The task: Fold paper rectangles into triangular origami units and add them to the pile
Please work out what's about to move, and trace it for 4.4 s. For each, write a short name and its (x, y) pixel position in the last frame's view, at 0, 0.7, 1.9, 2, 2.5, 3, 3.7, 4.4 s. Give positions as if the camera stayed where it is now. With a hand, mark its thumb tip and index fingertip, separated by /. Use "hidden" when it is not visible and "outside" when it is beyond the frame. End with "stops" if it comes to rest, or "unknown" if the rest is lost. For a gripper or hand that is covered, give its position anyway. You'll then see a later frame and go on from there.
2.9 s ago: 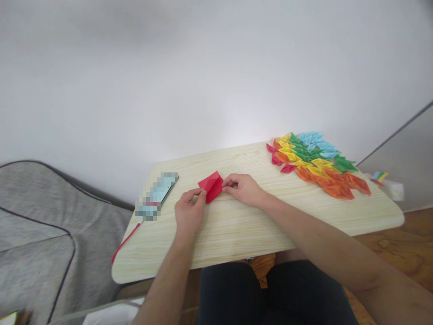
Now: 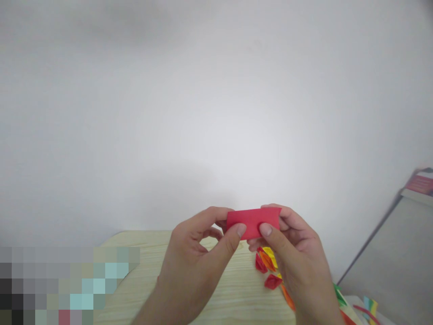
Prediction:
red origami paper: (253, 223) (254, 224) (254, 233) (252, 241) (247, 244) (249, 252) (248, 241) (246, 245)
left hand: (241, 227)/(241, 222) (242, 225)/(241, 224) (243, 229)/(244, 233) (245, 233)/(247, 240) (240, 224)/(238, 231) (245, 230)/(244, 237) (241, 225)/(237, 239) (242, 227)/(235, 241)
right hand: (262, 227)/(263, 213) (262, 225)/(263, 218) (263, 227)/(264, 221) (259, 228)/(260, 229) (254, 233)/(253, 243) (254, 232)/(251, 237) (256, 225)/(254, 228) (252, 228)/(249, 230)

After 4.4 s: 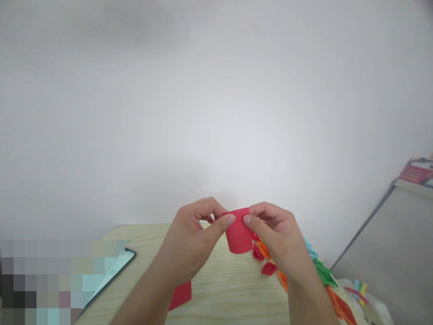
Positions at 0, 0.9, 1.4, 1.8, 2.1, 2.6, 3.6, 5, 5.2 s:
red origami paper: (239, 231) (247, 217) (249, 213) (248, 210) (248, 209) (228, 228) (249, 204) (247, 226) (246, 225)
left hand: (235, 214)/(228, 228) (241, 220)/(234, 238) (241, 221)/(232, 240) (241, 217)/(231, 237) (244, 221)/(229, 241) (224, 229)/(221, 234) (236, 215)/(238, 210) (235, 219)/(236, 219) (235, 219)/(235, 217)
right hand: (245, 215)/(243, 218) (256, 205)/(255, 207) (260, 202)/(258, 205) (259, 201)/(257, 202) (256, 204)/(253, 210) (234, 221)/(233, 227) (253, 214)/(257, 220) (249, 214)/(245, 214) (249, 214)/(243, 211)

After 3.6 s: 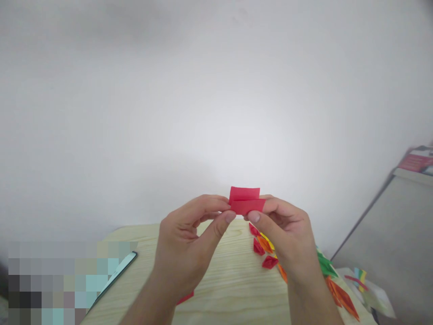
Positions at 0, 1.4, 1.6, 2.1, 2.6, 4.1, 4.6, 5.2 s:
red origami paper: (246, 202) (245, 225) (244, 224) (243, 228) (241, 220) (240, 220) (238, 227) (240, 221)
left hand: (233, 215)/(234, 209) (232, 218)/(233, 218) (232, 218)/(231, 217) (232, 217)/(230, 219) (235, 217)/(232, 220) (231, 216)/(232, 220) (232, 215)/(227, 226) (235, 214)/(230, 226)
right hand: (250, 213)/(254, 219) (246, 213)/(242, 213) (246, 212)/(240, 209) (246, 213)/(238, 215) (250, 211)/(245, 212) (248, 208)/(242, 211) (246, 214)/(247, 219) (249, 208)/(250, 215)

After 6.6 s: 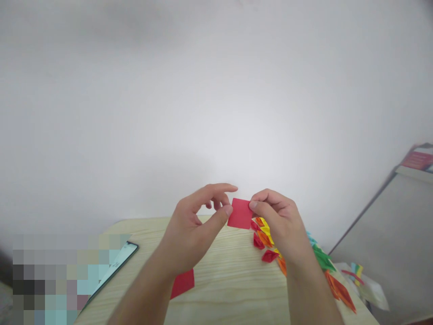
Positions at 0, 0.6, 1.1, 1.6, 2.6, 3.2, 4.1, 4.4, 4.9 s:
red origami paper: (240, 213) (234, 204) (235, 203) (235, 202) outside outside outside stops
left hand: (230, 207)/(236, 195) (229, 203)/(227, 192) (230, 204)/(229, 194) (230, 206)/(231, 199) outside outside outside outside outside
right hand: (251, 201)/(251, 209) (244, 205)/(244, 193) (236, 211)/(228, 196) (243, 205)/(236, 201) outside outside outside stops

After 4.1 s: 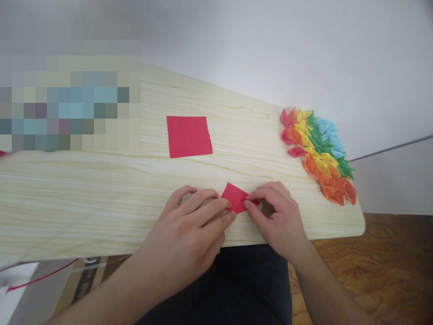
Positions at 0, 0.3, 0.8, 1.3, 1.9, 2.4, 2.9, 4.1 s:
red origami paper: (235, 198) (235, 198) (235, 198) (234, 203) (243, 205) (243, 206) (240, 209) (236, 224)
left hand: (226, 227)/(240, 219) (225, 228)/(240, 218) (227, 227)/(242, 218) (232, 232)/(247, 219) (237, 214)/(245, 206) (235, 221)/(241, 210) (236, 228)/(241, 213) (221, 250)/(239, 239)
right hand: (249, 202)/(248, 203) (249, 201)/(249, 203) (249, 201)/(248, 203) (249, 200)/(252, 198) (246, 208)/(248, 201) (246, 216)/(249, 202) (243, 213)/(247, 201) (245, 223)/(240, 220)

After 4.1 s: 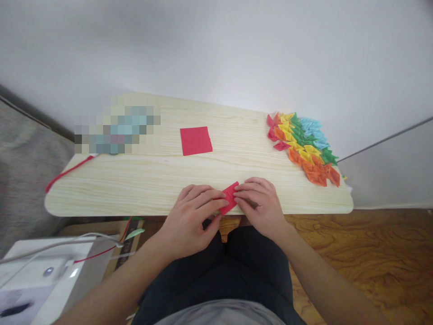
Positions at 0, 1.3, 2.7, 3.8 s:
red origami paper: (229, 197) (230, 193) (224, 196) (238, 179)
left hand: (219, 214)/(231, 206) (224, 198)/(222, 201) (212, 217)/(222, 210) (217, 186)/(227, 174)
right hand: (237, 197)/(233, 195) (234, 202)/(233, 199) (234, 211)/(224, 199) (247, 180)/(235, 173)

